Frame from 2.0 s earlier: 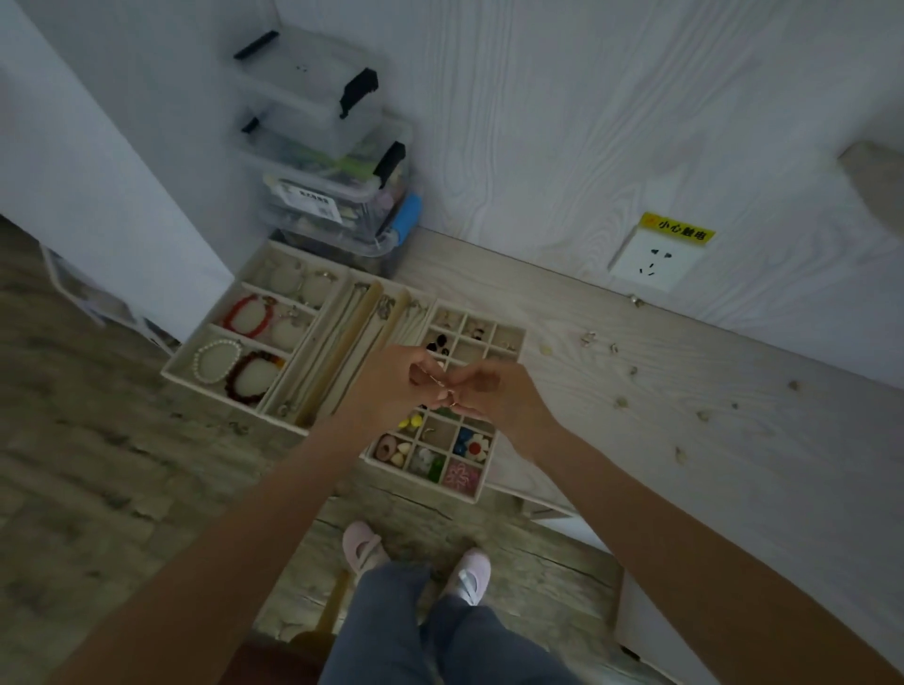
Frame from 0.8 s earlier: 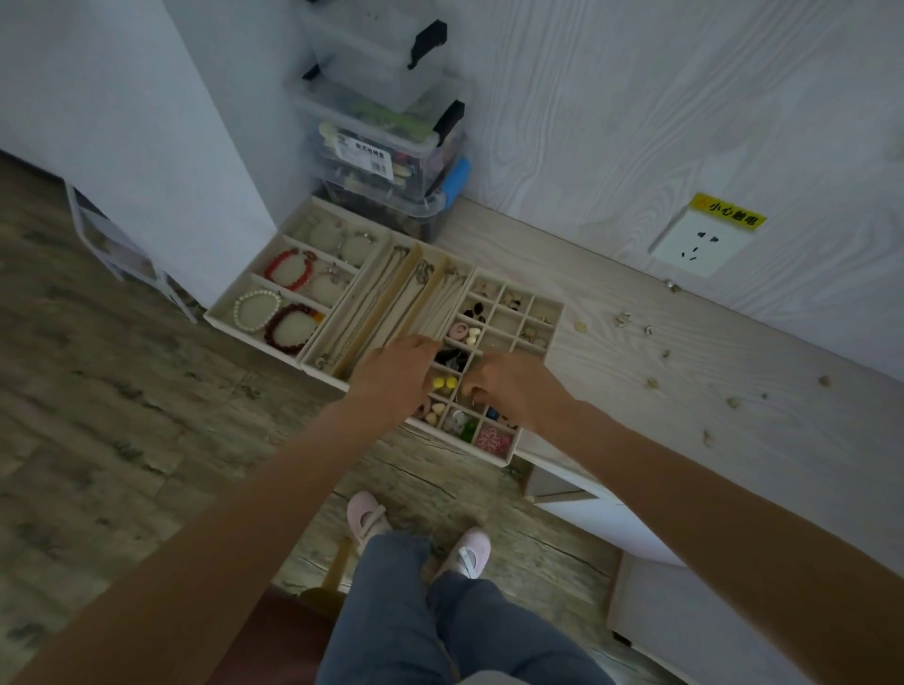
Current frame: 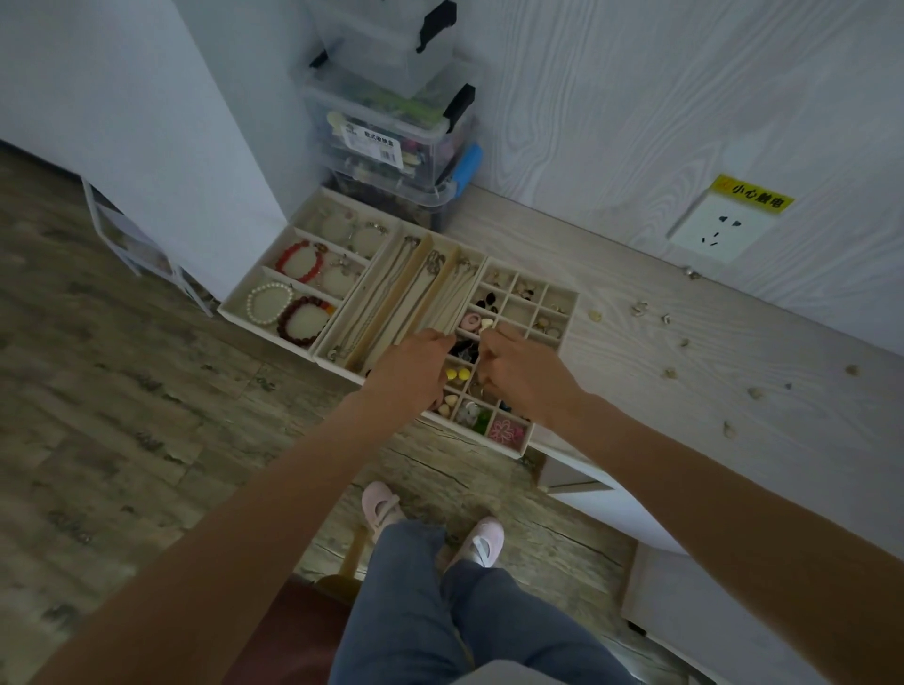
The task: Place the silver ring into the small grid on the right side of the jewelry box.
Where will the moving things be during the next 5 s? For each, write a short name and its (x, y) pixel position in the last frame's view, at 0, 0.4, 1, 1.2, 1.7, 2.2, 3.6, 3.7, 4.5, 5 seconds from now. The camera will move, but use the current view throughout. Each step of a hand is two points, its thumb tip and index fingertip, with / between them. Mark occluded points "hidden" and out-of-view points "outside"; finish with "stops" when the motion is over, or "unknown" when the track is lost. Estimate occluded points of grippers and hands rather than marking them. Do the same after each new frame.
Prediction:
silver ring: (595, 316) (595, 316) (595, 316) (593, 319) (590, 325) hidden (506, 286) (503, 288) (489, 288) hidden
left hand: (441, 365)/(453, 323) (442, 362)/(453, 324) (467, 343)/(477, 315) (501, 330)/(510, 307) (490, 320)/(495, 280) (499, 319)/(508, 288) (457, 314)/(479, 287) (468, 304)/(477, 291) (484, 283)/(475, 271) (486, 283)/(472, 272)
right hand: (497, 397)/(498, 395) (499, 402)/(502, 395) (512, 362)/(513, 359) (581, 326)/(571, 313) (604, 325)/(594, 329) (601, 326)/(598, 321) (510, 283)/(500, 278) (507, 283)/(503, 282) (501, 285)/(497, 287) (502, 277)/(508, 280)

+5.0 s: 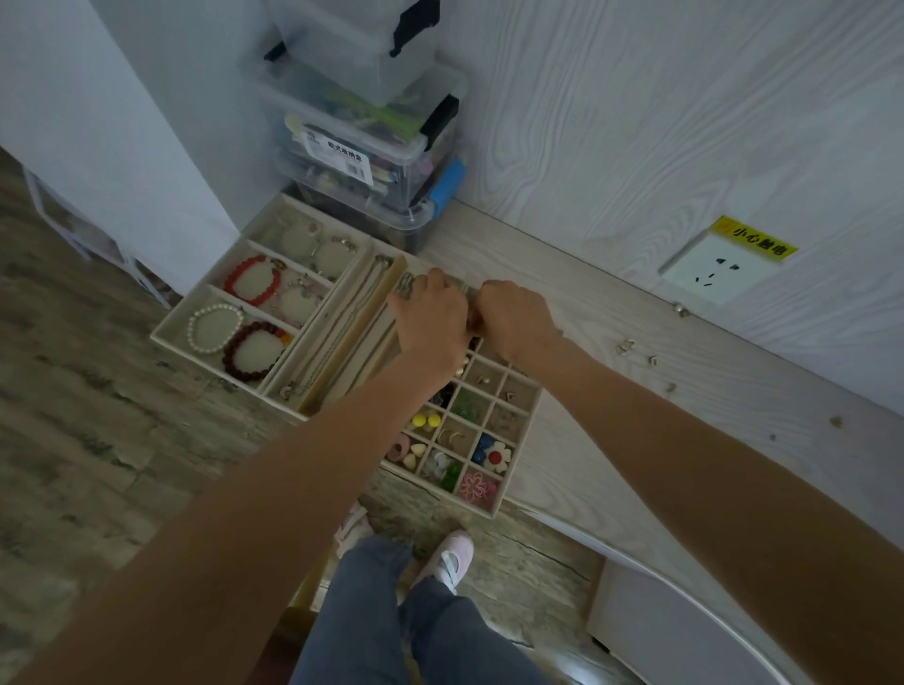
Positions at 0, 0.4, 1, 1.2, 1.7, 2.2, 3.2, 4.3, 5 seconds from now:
left hand: (462, 316)/(448, 302) (449, 316)/(449, 303) (431, 315)/(447, 307) (442, 315)/(452, 308) (459, 310)/(452, 290) (469, 308)/(451, 292) (438, 313)/(447, 303) (512, 326)/(514, 309) (626, 340)/(616, 321)
right hand: (481, 311)/(487, 315) (480, 322)/(479, 321) (480, 321)/(471, 321) (481, 322)/(473, 321) (479, 317)/(478, 318) (486, 317)/(482, 323) (482, 325)/(470, 330) (559, 328)/(544, 322) (651, 337)/(642, 336)

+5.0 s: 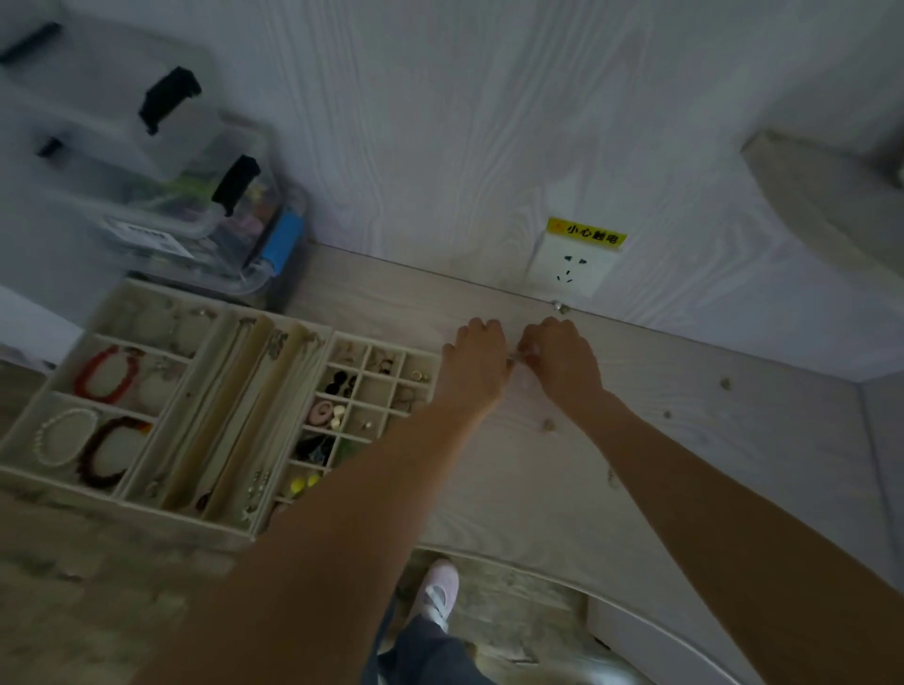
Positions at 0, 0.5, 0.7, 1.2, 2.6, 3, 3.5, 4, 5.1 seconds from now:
silver ring: (514, 357) (514, 355) hidden hidden (431, 397) (422, 414) (415, 416) (405, 435) (407, 432)
left hand: (507, 351)/(496, 333) (493, 348)/(498, 341) (496, 350)/(499, 343) (496, 361)/(501, 365) (414, 423)/(413, 415) (391, 415)/(391, 403) (362, 416)/(388, 390) (364, 404)/(389, 378) (374, 409)/(394, 390)
right hand: (530, 342)/(525, 342) (524, 345)/(517, 344) (526, 344)/(521, 346) (520, 354)/(505, 353) (440, 395)/(432, 395) (423, 406)/(425, 406) (419, 410)/(415, 414) (422, 413)/(415, 414) (427, 427)/(415, 413)

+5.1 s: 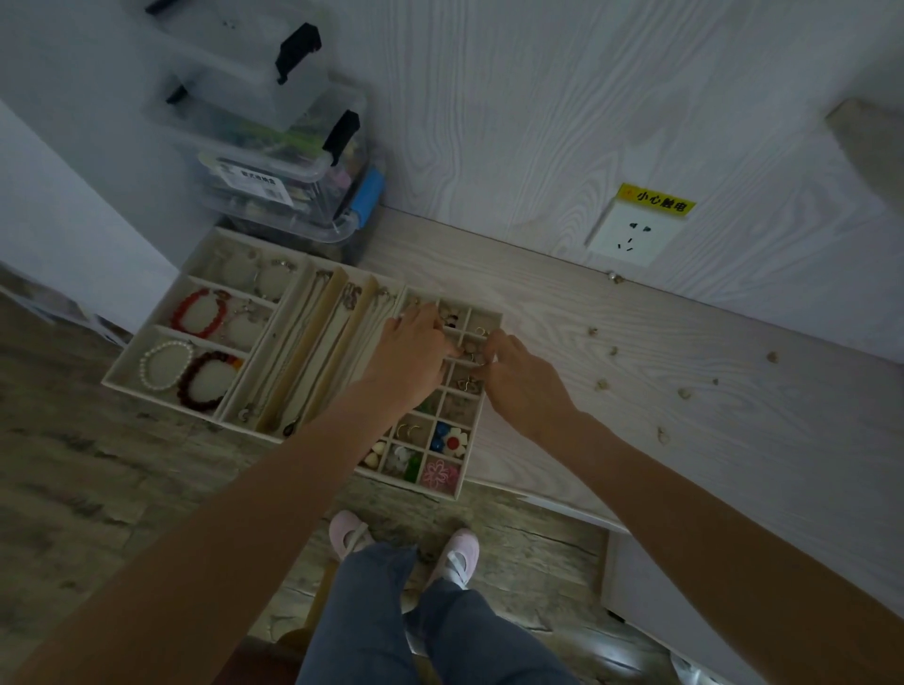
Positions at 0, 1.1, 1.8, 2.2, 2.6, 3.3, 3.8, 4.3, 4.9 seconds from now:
silver ring: (614, 277) (614, 277) (609, 298) (594, 288) (511, 295) (441, 333) (431, 350) (435, 360) (439, 362)
left hand: (448, 354)/(464, 340) (559, 297)/(572, 279) (608, 294)/(621, 287) (603, 293)/(594, 278) (517, 296)/(519, 294) (444, 341)/(442, 310) (431, 351)/(431, 348) (435, 359)/(425, 376) (441, 355)/(432, 351)
right hand: (493, 376)/(480, 363) (615, 309)/(617, 273) (623, 295)/(614, 294) (591, 288)/(603, 282) (512, 294)/(521, 292) (441, 335)/(439, 337) (441, 348)/(435, 345) (446, 346)/(435, 348) (438, 359)/(440, 353)

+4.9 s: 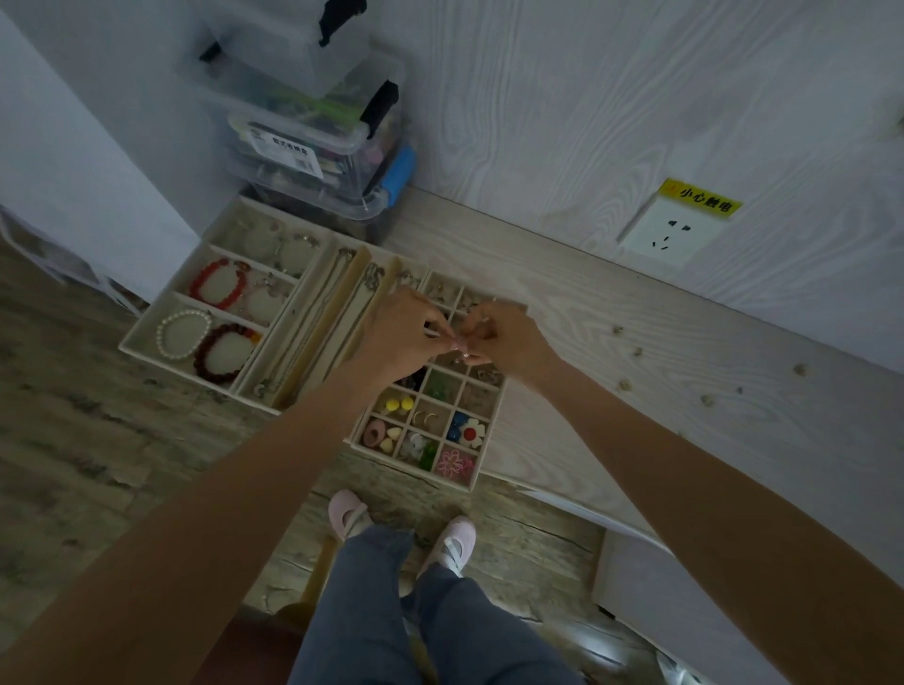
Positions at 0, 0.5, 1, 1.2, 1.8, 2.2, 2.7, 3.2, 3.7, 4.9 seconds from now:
left hand: (465, 343)/(455, 339) (454, 345)/(439, 336) (454, 342)/(437, 329) (437, 339)/(444, 329) (455, 336)/(445, 324) (453, 341)/(443, 321) (457, 343)/(449, 325) (456, 341)/(441, 322) (452, 337)/(442, 322) (430, 351)/(446, 346)
right hand: (461, 348)/(463, 342) (466, 341)/(455, 333) (486, 349)/(474, 342) (483, 359)/(463, 345) (472, 353)/(466, 347) (478, 360)/(467, 348) (475, 358)/(468, 348) (468, 352)/(465, 344) (469, 352)/(470, 347) (448, 350)/(460, 340)

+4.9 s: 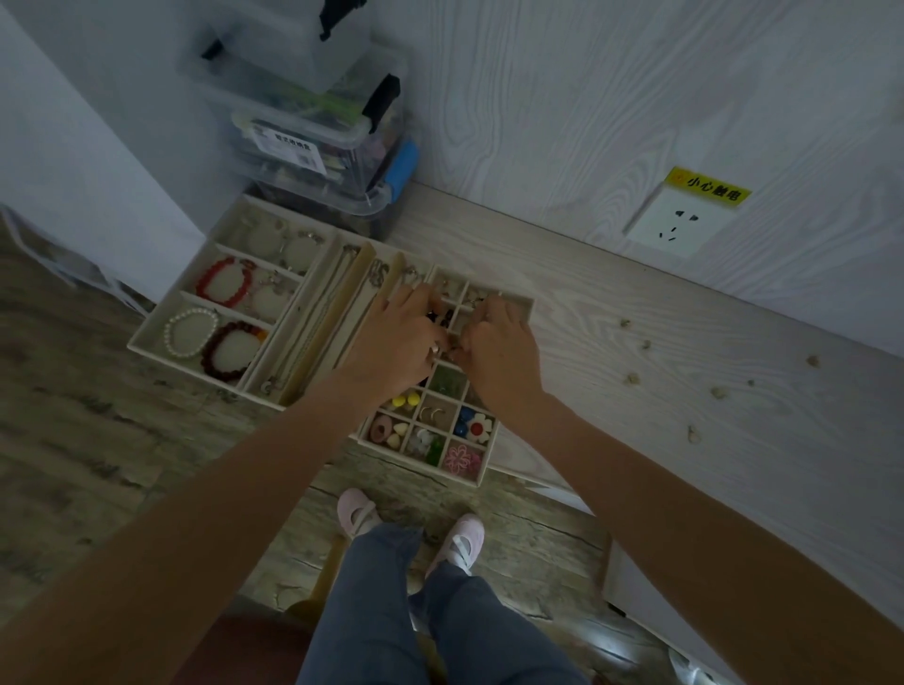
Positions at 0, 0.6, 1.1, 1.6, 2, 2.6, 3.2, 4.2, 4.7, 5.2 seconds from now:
silver ring: (631, 379) (631, 379) (631, 379) (631, 379) (631, 379) (631, 379) (631, 379) (630, 381) (629, 381) (578, 347)
left hand: (435, 346)/(452, 341) (430, 342)/(447, 339) (429, 345)/(455, 332) (426, 344)/(455, 331) (435, 347)/(465, 331) (440, 352)/(462, 337) (443, 351)/(473, 334) (622, 390)/(631, 377) (620, 365)/(622, 372) (569, 351)/(576, 344)
right hand: (453, 345)/(466, 335) (462, 340)/(459, 336) (468, 343)/(459, 340) (471, 355)/(474, 346) (480, 350)/(478, 335) (480, 381)/(477, 362) (482, 351)/(479, 338) (642, 394)/(632, 375) (636, 382)/(633, 383) (561, 360)/(582, 354)

